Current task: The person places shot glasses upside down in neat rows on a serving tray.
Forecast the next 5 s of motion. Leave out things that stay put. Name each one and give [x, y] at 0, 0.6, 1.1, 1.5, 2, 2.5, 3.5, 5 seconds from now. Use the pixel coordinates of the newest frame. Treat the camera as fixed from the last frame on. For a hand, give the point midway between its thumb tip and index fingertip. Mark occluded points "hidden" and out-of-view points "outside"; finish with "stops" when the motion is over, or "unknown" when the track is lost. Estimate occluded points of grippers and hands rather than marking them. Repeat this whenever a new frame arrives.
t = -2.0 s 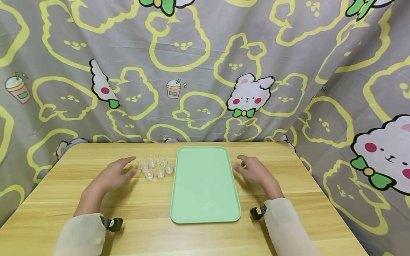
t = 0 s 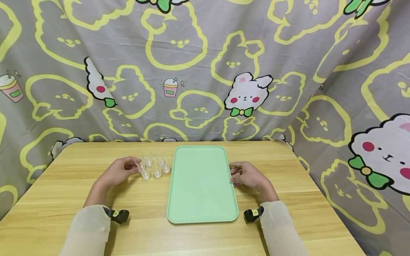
clear shot glass: [139, 164] [138, 164] [135, 152] [146, 141] [167, 139] [180, 142] [183, 144] [182, 149]
left hand: [140, 167] [139, 164] [137, 152] [148, 143] [169, 141] [182, 144] [185, 146] [185, 150]

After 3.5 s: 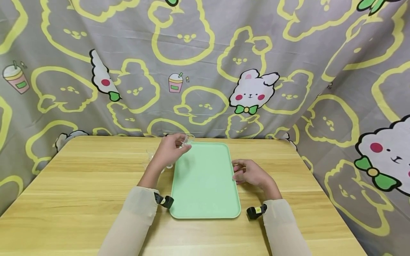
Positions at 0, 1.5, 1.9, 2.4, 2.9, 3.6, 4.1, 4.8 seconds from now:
clear shot glass: [187, 140] [186, 145] [188, 147] [188, 151] [188, 156] [187, 157] stops
left hand: [189, 142] [189, 146] [190, 148] [191, 151] [190, 155] [190, 156] [183, 150] [153, 140]

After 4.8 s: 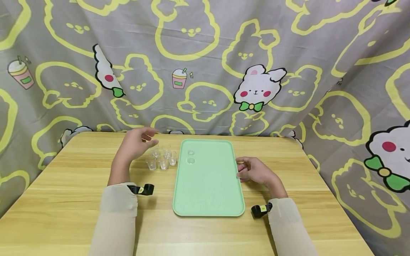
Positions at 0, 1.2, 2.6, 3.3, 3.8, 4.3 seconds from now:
clear shot glass: [156, 152] [156, 152] [154, 150] [147, 137] [155, 130] [166, 130]
left hand: [156, 137] [151, 151] [154, 151] [148, 140] [155, 133] [166, 133]

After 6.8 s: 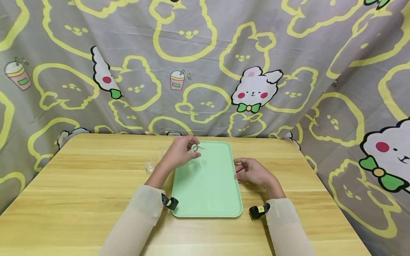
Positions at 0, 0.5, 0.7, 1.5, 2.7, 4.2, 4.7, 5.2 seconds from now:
clear shot glass: [197, 148] [198, 149] [199, 148] [202, 154] [201, 158] stops
left hand: [200, 151] [202, 150] [203, 149] [205, 155] [202, 152] [148, 158] [145, 165] [147, 169]

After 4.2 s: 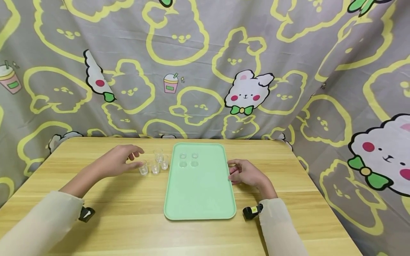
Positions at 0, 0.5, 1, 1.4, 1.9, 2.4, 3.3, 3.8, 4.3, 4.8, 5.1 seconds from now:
clear shot glass: [143, 169] [143, 169] [142, 168] [142, 167] [142, 167] [140, 157] [150, 133] [175, 134] [192, 134] [199, 137] [200, 137]
left hand: [142, 160] [139, 168] [141, 172] [142, 173] [143, 172] [141, 161] [151, 139] [177, 137] [192, 139] [198, 140] [200, 140]

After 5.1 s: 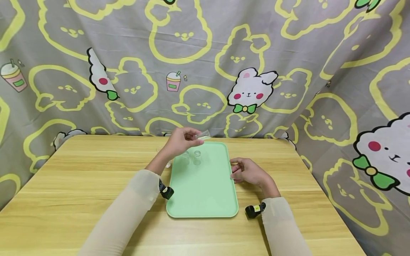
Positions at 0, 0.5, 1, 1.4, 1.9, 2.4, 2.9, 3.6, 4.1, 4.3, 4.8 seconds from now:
clear shot glass: [202, 136] [205, 137] [206, 141] [207, 143] [209, 146] [210, 150] [210, 152] [210, 155] stops
left hand: [202, 138] [206, 139] [207, 142] [210, 143] [212, 146] [213, 151] [213, 153] [212, 156] stops

